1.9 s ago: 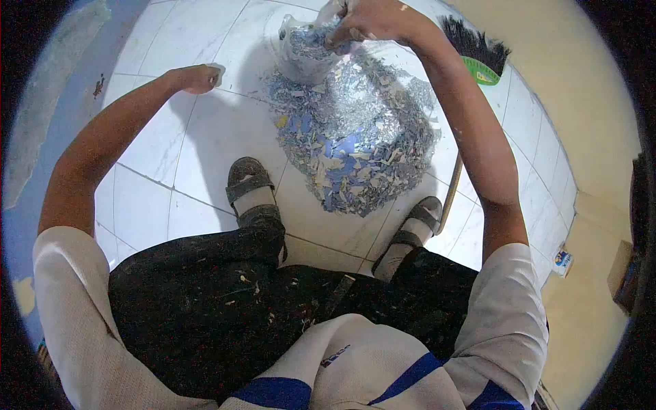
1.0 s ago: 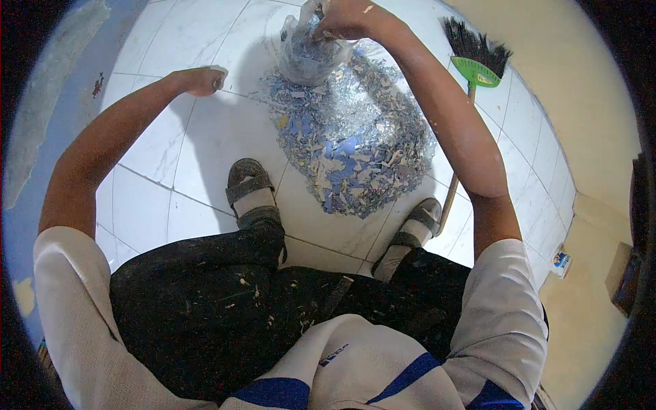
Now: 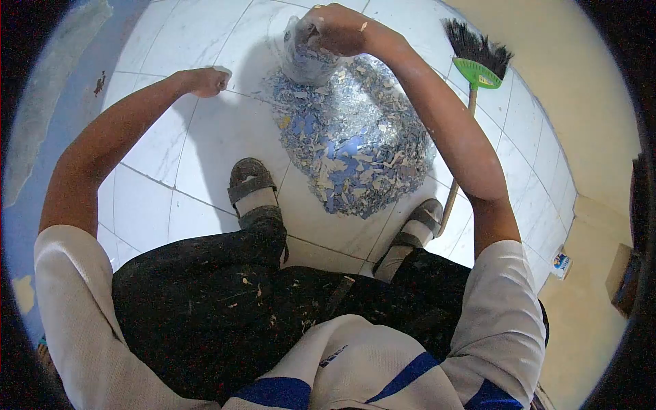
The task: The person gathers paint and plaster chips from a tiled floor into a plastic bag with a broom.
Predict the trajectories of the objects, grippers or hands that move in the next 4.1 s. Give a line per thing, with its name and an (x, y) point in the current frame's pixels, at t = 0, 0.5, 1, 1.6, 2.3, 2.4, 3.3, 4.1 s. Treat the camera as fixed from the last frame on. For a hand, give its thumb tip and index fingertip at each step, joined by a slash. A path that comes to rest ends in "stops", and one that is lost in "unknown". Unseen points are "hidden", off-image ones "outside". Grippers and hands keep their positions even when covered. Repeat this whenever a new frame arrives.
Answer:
left hand: (214, 88)/(217, 87) (216, 88)/(219, 87) (221, 88)/(222, 87) (223, 84)/(223, 85) (232, 79)/(228, 79) (234, 78)/(228, 81) (259, 69)/(268, 46) (291, 100)/(294, 97)
right hand: (307, 46)/(299, 32) (326, 48)/(317, 40) (318, 37)/(307, 30) (337, 24)/(326, 12) (349, 29)/(345, 17) (350, 26)/(345, 14) (413, 98)/(413, 73) (368, 132)/(379, 101)

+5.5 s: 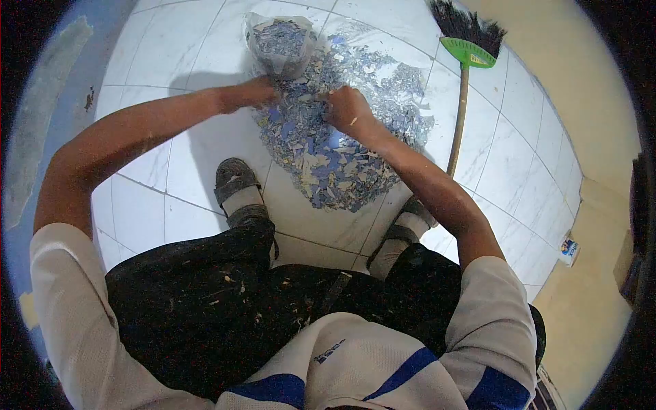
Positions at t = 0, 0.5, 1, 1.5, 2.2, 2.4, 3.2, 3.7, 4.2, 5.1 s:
large blue strip of peeled paint: hidden hidden hidden hidden hidden hidden hidden hidden (292, 16) (281, 32)
handful of paint and plaster chips: (316, 100) (325, 97) (322, 86) (251, 46) (288, 15) (282, 18) (267, 32) (267, 34) hidden hidden
left hand: (280, 98)/(284, 97) (218, 84)/(224, 75) (212, 91)/(222, 84) (208, 96)/(218, 84) (203, 101)/(210, 88) (205, 101)/(212, 87) (206, 101)/(212, 88) (209, 100)/(213, 86) stops
right hand: (329, 114)/(325, 103) (333, 110)/(327, 88) (322, 105)/(320, 76) (258, 45)/(247, 46) (310, 21)/(302, 7) (297, 17)/(285, 4) (287, 19)/(272, 12) (286, 21)/(284, 7) (306, 8)/outside (299, 8)/outside

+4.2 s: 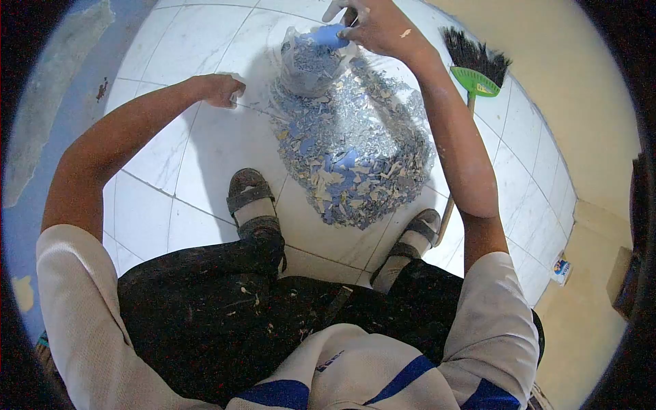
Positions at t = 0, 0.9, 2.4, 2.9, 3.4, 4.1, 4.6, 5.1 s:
broom with green head and black bristles: (473, 91) (473, 91) (478, 98) (495, 251) (446, 280) hidden hidden hidden
large blue strip of peeled paint: (327, 37) (316, 51) stops
left hand: (233, 108)/(238, 95) (235, 108)/(237, 94) (228, 74)/(231, 64) (208, 92)/(209, 84) (215, 107)/(214, 101) (185, 159)/(184, 150) unknown
right hand: (348, 33)/(337, 19) (342, 32)/(337, 17) (470, 182)/(470, 179) (517, 315)/(520, 314) (503, 320)/(508, 315) (416, 275)/(419, 265) (385, 271)/(386, 264) (499, 201)/(498, 195)

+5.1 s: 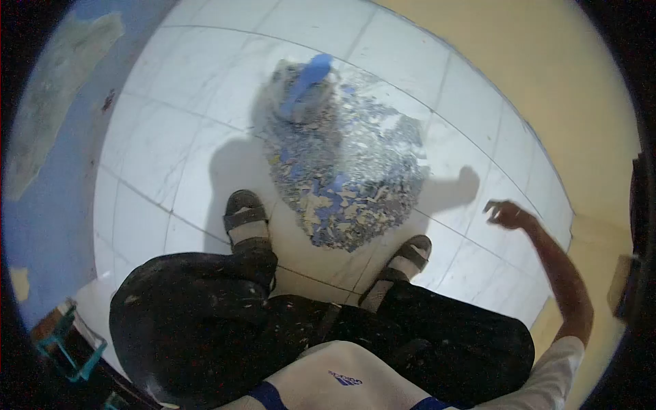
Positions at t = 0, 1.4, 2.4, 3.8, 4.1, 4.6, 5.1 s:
large blue strip of peeled paint: (309, 79) (309, 79) (310, 75) (337, 34) (330, 34) (322, 42) (328, 43)
left hand: (197, 297)/(186, 293) (242, 160)/(241, 156) (297, 58)/(273, 71) (330, 46)/(325, 43) (322, 40)/(321, 45) (308, 32)/(317, 40) (312, 32)/(319, 32)
right hand: (488, 222)/(487, 216) (512, 125)/(511, 121) (332, 69)/(316, 61) (357, 24)/(365, 25) (351, 27)/(353, 21) (342, 52)/(338, 22) (348, 42)/(346, 31)

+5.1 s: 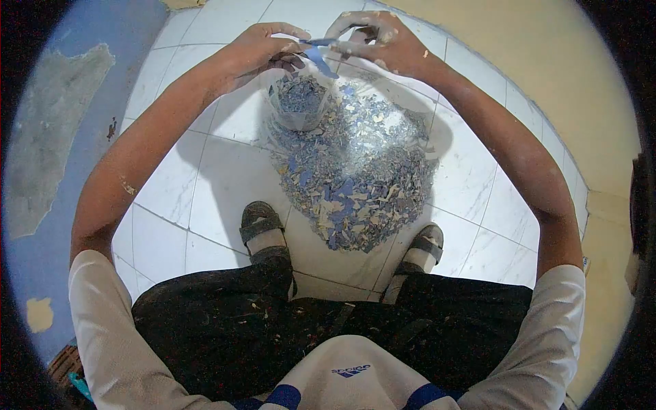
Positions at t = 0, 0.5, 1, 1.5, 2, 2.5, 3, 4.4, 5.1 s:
large blue strip of peeled paint: (319, 53) (327, 48) (327, 42) (324, 40) (329, 36) (324, 39) (320, 47) (324, 17) (323, 24)
left hand: (301, 44)/(308, 42) (308, 34)/(310, 28) (319, 31)/(314, 29) (316, 39)/(315, 24) (315, 36)/(315, 24) (312, 33)/(317, 25) (323, 39)/(318, 38) (322, 18)/(321, 17) (315, 26)/(327, 30)
right hand: (339, 51)/(335, 39) (344, 44)/(338, 41) (342, 41)/(338, 33) (339, 43)/(337, 33) (346, 35)/(340, 25) (343, 36)/(336, 25) (338, 44)/(336, 22) (343, 23)/(337, 9) (341, 26)/(340, 15)

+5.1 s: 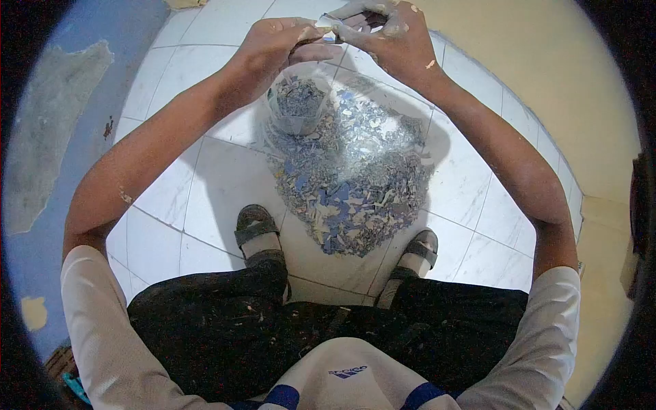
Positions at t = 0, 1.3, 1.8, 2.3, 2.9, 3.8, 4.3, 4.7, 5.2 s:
large blue strip of peeled paint: (327, 29) (329, 19) (327, 28) (335, 40) (346, 27) (344, 25) (342, 5) (312, 66) (296, 78)
left hand: (318, 31)/(329, 35) (326, 9)/(313, 11) (326, 25)/(320, 15) (331, 42)/(322, 35) (334, 44)/(339, 20) (326, 34)/(328, 18) (334, 15)/(325, 1) (292, 36)/(269, 45) (283, 72)/(263, 82)
right hand: (343, 32)/(343, 20) (352, 26)/(343, 20) (347, 33)/(340, 31) (351, 37)/(341, 41) (367, 28)/(350, 25) (360, 32)/(355, 23) (347, 9)/(349, 5) (320, 65)/(319, 54) (309, 68)/(305, 58)

